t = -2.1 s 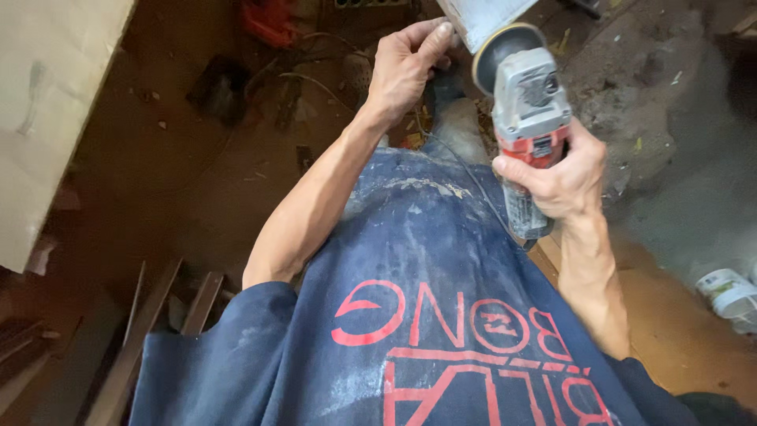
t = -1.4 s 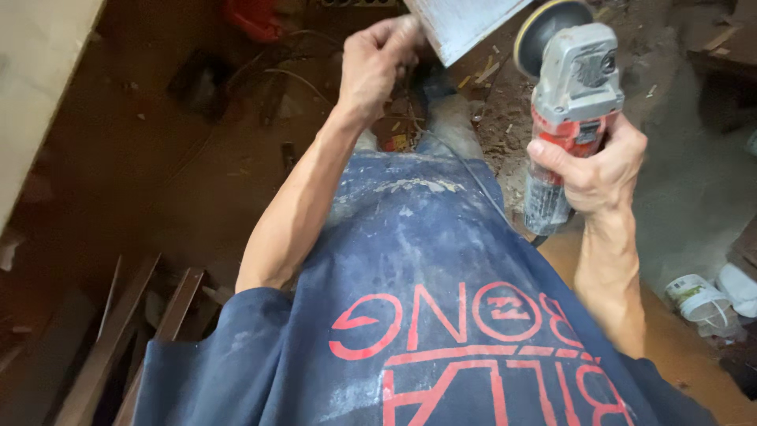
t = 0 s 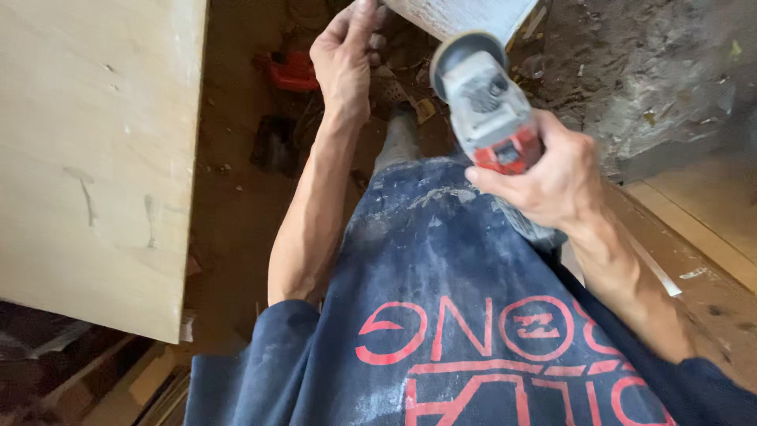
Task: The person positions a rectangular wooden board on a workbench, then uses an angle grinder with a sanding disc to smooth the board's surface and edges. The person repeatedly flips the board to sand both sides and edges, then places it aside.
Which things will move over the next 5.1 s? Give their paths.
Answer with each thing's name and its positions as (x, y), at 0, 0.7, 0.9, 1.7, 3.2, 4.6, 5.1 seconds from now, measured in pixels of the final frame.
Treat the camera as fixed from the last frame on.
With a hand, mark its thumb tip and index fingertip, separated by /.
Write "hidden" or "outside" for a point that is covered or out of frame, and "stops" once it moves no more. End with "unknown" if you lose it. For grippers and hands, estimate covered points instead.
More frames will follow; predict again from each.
red and grey angle grinder: (499, 135) (515, 162) (520, 162) (571, 111) outside (34, 143) (61, 151)
left hand: (364, 7)/(376, 6) (390, 38)/(383, 25) (437, 49)/(420, 34) (463, 50)/(447, 39) outside (254, 260)/(253, 254) (213, 223)/(211, 213)
right hand: (473, 174)/(508, 120) (488, 194)/(527, 144) (496, 197)/(533, 143) (537, 151)/(565, 102) outside (79, 164)/outside (80, 159)/(12, 158)

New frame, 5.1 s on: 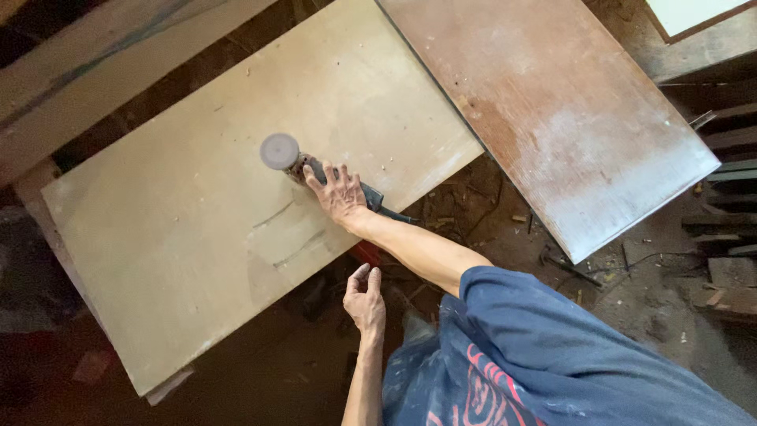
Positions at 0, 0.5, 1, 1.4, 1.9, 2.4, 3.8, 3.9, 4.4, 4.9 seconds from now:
red and grey angle grinder: (325, 180) outside stops
brown board with white back and hinges: (546, 101) (546, 101) (546, 87) (548, 83) (583, 49) outside (589, 268) (578, 286) (531, 328) (517, 340)
left hand: (376, 269)/(369, 266) (424, 235)/(418, 230) (462, 99)/(429, 109) (463, 79)/(443, 108) (473, 80)/(457, 102) (592, 38)/(562, 52) (518, 176)/(506, 176) (505, 204)/(495, 203) (465, 305)/(460, 302) (458, 319)/(457, 321)
right hand: (325, 190)/(308, 166) (442, 172)/(458, 155) (592, 32)/(609, 29) outside/(599, 28) outside/(730, 28) outside (645, 341)/(625, 325) (643, 353)/(623, 335) (607, 360)/(596, 347) (598, 354)/(590, 346)

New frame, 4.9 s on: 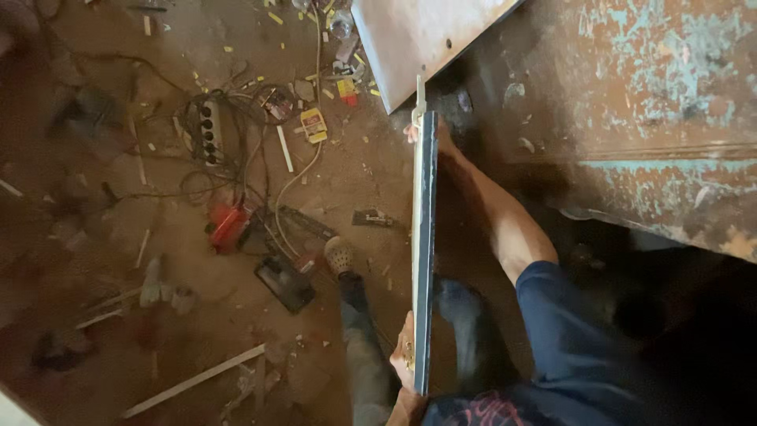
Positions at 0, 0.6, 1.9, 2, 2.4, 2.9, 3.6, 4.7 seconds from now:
brown board with white back and hinges: (423, 248) (458, 214) (508, 197) (511, 195) (521, 192) (524, 193) (535, 204) (535, 204)
brown board with two small holes: (426, 35) (426, 35) (426, 35) (426, 35) (426, 35) (426, 35) (426, 35) outside
left hand: (419, 328)/(423, 318) (457, 319)/(450, 294) (391, 293)/(398, 273) (381, 293)/(386, 273) (347, 290)/(352, 272) (325, 286)/(331, 263) (342, 187)/(344, 180) outside
right hand: (413, 110)/(407, 119) (525, 222)/(512, 206) (561, 251)/(578, 252) (571, 248)/(593, 246) (590, 235)/(607, 238) (597, 283)/(636, 243) (463, 189)/(467, 188) outside

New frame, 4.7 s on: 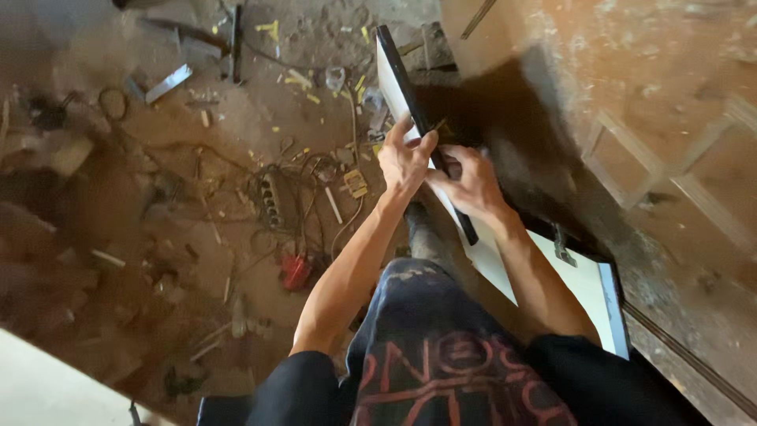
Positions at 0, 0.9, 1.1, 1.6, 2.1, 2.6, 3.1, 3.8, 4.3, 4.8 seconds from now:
brown board with two small holes: (420, 133) (428, 139) (425, 149) (329, 231) outside outside outside outside outside outside
left hand: (434, 135)/(409, 112) (376, 31)/(396, 47) (378, 26)/(393, 42) (187, 78)/(203, 61) outside outside outside outside outside outside
right hand: (437, 173)/(445, 156) (455, 216)/(446, 208) (438, 214)/(449, 208) (471, 152)/(494, 160) (250, 85)/(273, 41) outside outside outside (328, 298)/(310, 287) (276, 297)/(281, 296)

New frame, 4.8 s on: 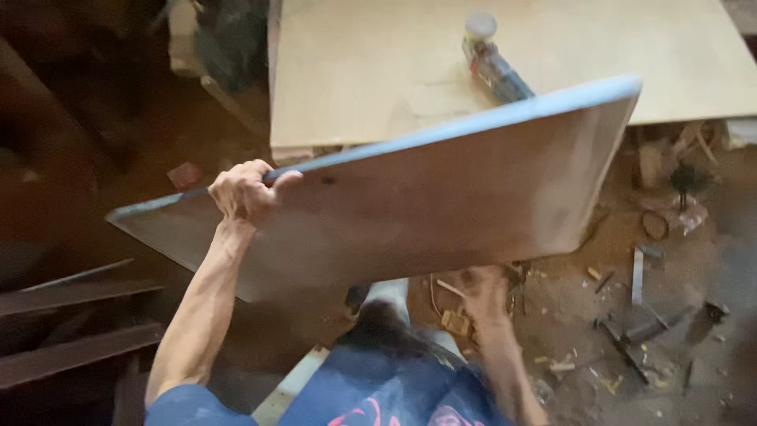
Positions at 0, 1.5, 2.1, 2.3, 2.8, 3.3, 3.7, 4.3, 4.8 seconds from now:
red and grey angle grinder: (494, 67) (494, 67) (494, 67) (494, 67) (494, 67) (494, 67) (494, 67) (508, 74) (544, 65)
brown board with two small holes: (396, 207) (368, 106) (371, 104) (371, 103) (368, 99) (378, 99) (389, 82) (391, 82) (385, 80)
left hand: (295, 175)/(264, 185) (291, 129)/(297, 158) (309, 133)/(302, 157) (311, 131)/(299, 154) (308, 122)/(288, 144) (445, 165)/(407, 141) (438, 147)/(416, 106) (437, 153)/(418, 113) (440, 163)/(419, 123)
right hand: (492, 264)/(481, 258) (434, 102)/(440, 119) (437, 90)/(446, 109) (437, 86)/(446, 104) (435, 79)/(445, 100) (427, 69)/(431, 88) (420, 68)/(409, 83) (487, 111)/(513, 83) (444, 42)/(428, 58)

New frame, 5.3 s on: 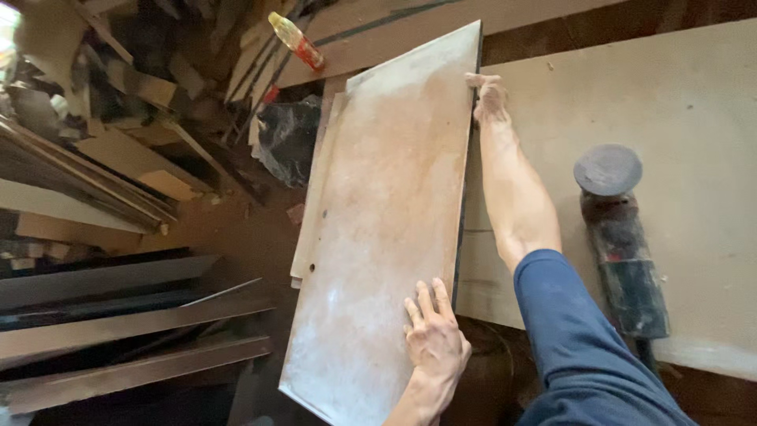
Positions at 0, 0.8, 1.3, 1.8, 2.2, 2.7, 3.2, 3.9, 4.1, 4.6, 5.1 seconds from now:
red and grey angle grinder: (619, 248) (619, 248) (580, 359) outside outside outside outside outside outside outside outside
brown board with two small holes: (384, 225) (373, 309) (288, 382) stops
right hand: (473, 62)/(477, 51) (533, 353)/(530, 351) (601, 362)/(623, 344) outside outside outside outside outside outside outside outside

